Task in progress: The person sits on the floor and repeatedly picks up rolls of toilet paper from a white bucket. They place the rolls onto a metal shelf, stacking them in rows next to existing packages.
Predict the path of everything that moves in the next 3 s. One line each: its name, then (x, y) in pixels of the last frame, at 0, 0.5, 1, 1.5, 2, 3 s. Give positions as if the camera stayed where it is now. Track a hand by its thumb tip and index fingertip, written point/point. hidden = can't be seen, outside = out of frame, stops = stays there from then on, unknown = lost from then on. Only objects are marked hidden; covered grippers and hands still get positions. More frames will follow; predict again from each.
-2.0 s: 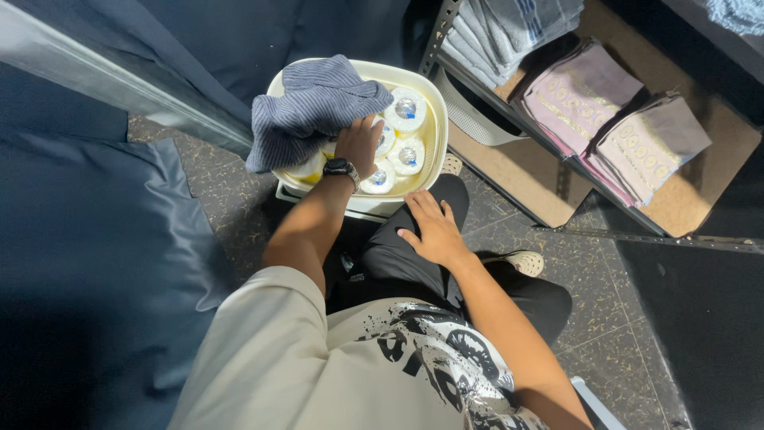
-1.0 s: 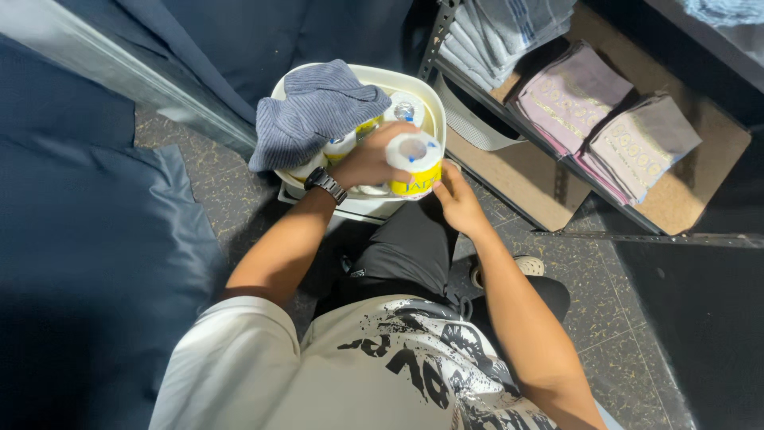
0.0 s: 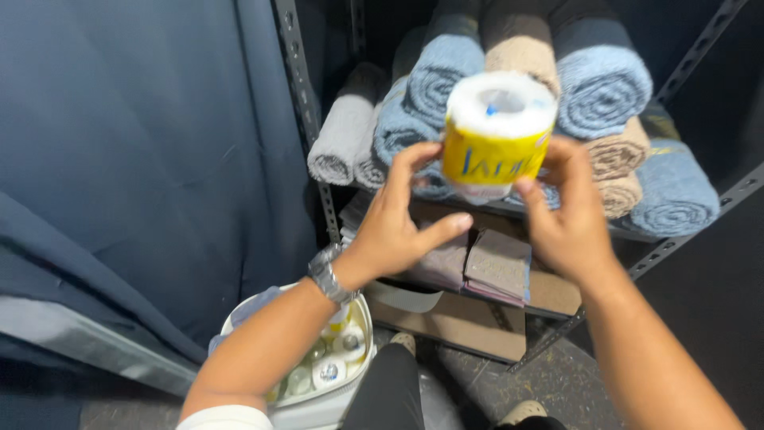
yellow-wrapped Jade toilet paper roll: (497, 134) outside outside outside outside outside
left hand: (467, 224)/(438, 145) outside outside (564, 1)/outside outside outside
right hand: (522, 179)/(540, 145) outside outside outside outside outside

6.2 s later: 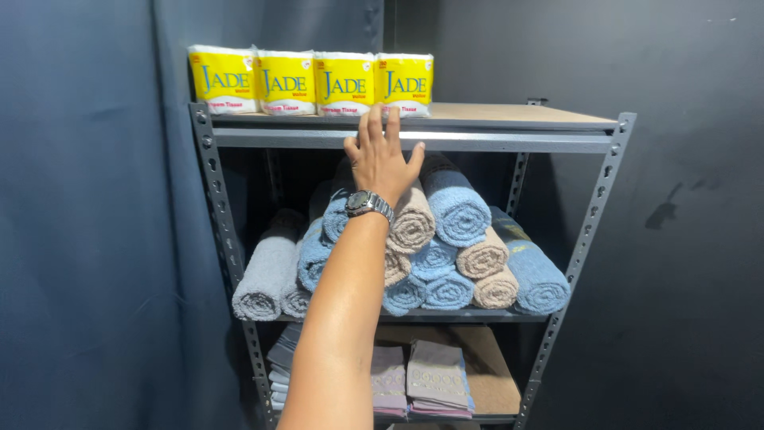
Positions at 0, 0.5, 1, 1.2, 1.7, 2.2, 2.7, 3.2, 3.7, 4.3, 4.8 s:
yellow-wrapped Jade toilet paper roll: hidden hidden outside outside outside outside outside outside (278, 376) (264, 231) (223, 74)
left hand: (420, 145)/(396, 108) (414, 163)/(399, 118) (335, 318)/(326, 279) (266, 412)/(260, 369) outside outside outside outside (261, 402)/(241, 371) (241, 312)/(221, 254) (213, 145)/(177, 78)

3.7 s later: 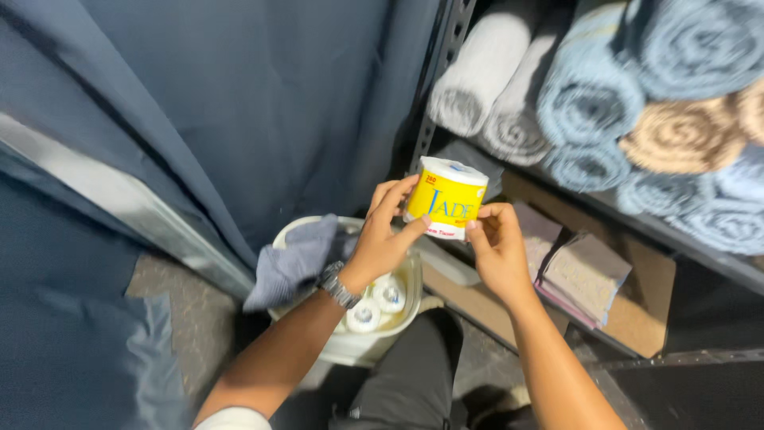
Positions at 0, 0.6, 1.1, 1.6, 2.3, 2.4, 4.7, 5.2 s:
yellow-wrapped Jade toilet paper roll: (446, 198) outside hidden hidden hidden hidden hidden hidden
left hand: (427, 218)/(417, 176) (539, 137)/outside unknown
right hand: (471, 222)/(480, 213) (715, 53)/(723, 46) unknown

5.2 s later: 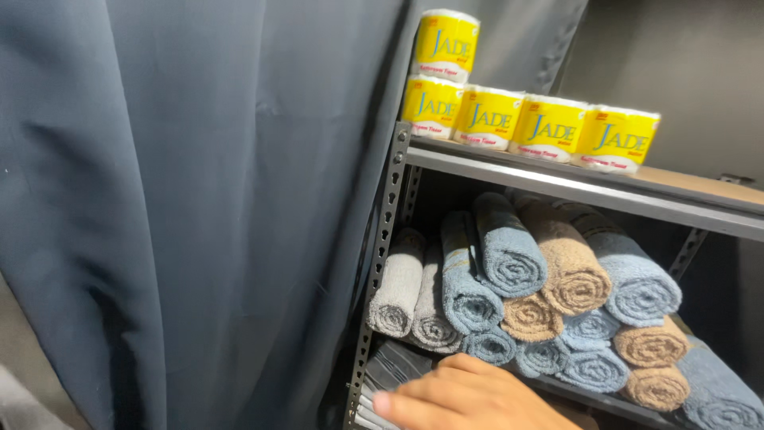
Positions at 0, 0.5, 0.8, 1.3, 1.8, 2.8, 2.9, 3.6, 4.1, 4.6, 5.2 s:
right hand: (417, 428)/(385, 395) outside outside outside outside outside outside outside outside outside outside

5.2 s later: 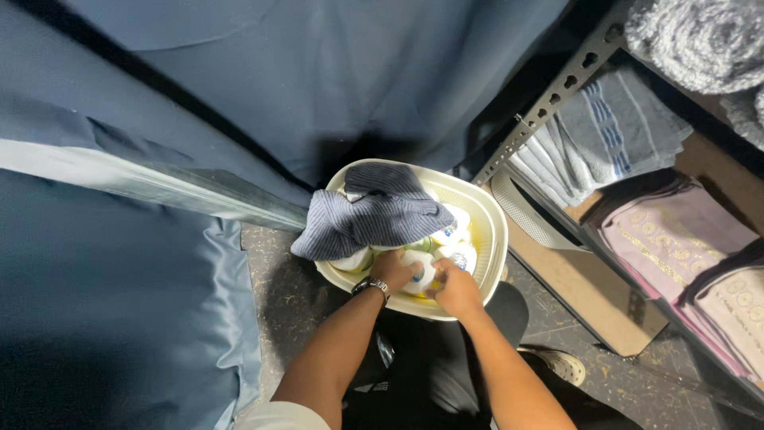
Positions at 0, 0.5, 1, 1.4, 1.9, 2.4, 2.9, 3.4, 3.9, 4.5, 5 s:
yellow-wrapped Jade toilet paper roll: (417, 272) (420, 277) (456, 263) (477, 257) (552, 263) outside hidden hidden hidden hidden hidden
left hand: (423, 262)/(407, 258) (424, 263)/(406, 257) (453, 261)/(441, 237) (450, 249)/(445, 229) (502, 250)/(502, 229) (748, 291)/outside unknown
right hand: (424, 296)/(431, 270) (433, 294)/(436, 261) (482, 249)/(492, 241) (523, 261)/(530, 251) (595, 280)/(579, 273) outside unknown

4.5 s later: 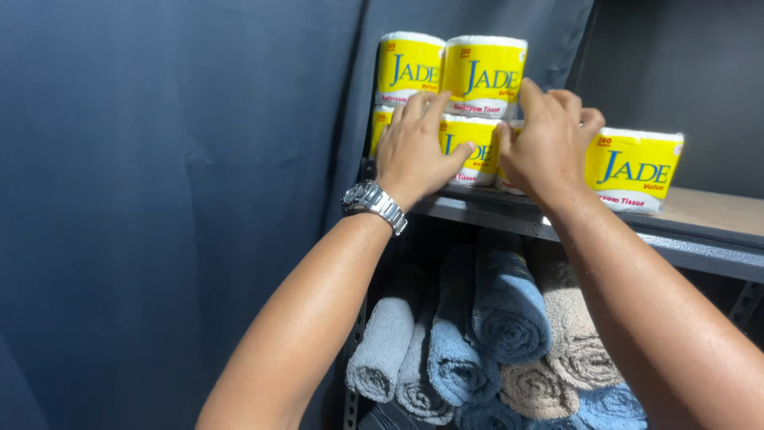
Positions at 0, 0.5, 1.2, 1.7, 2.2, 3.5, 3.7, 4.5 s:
left hand: (465, 145)/(447, 93) (441, 137)/(415, 88) (539, 408)/(576, 372) outside outside outside outside outside
right hand: (506, 127)/(520, 84) (499, 166)/(488, 99) outside/(493, 396) outside outside outside outside outside

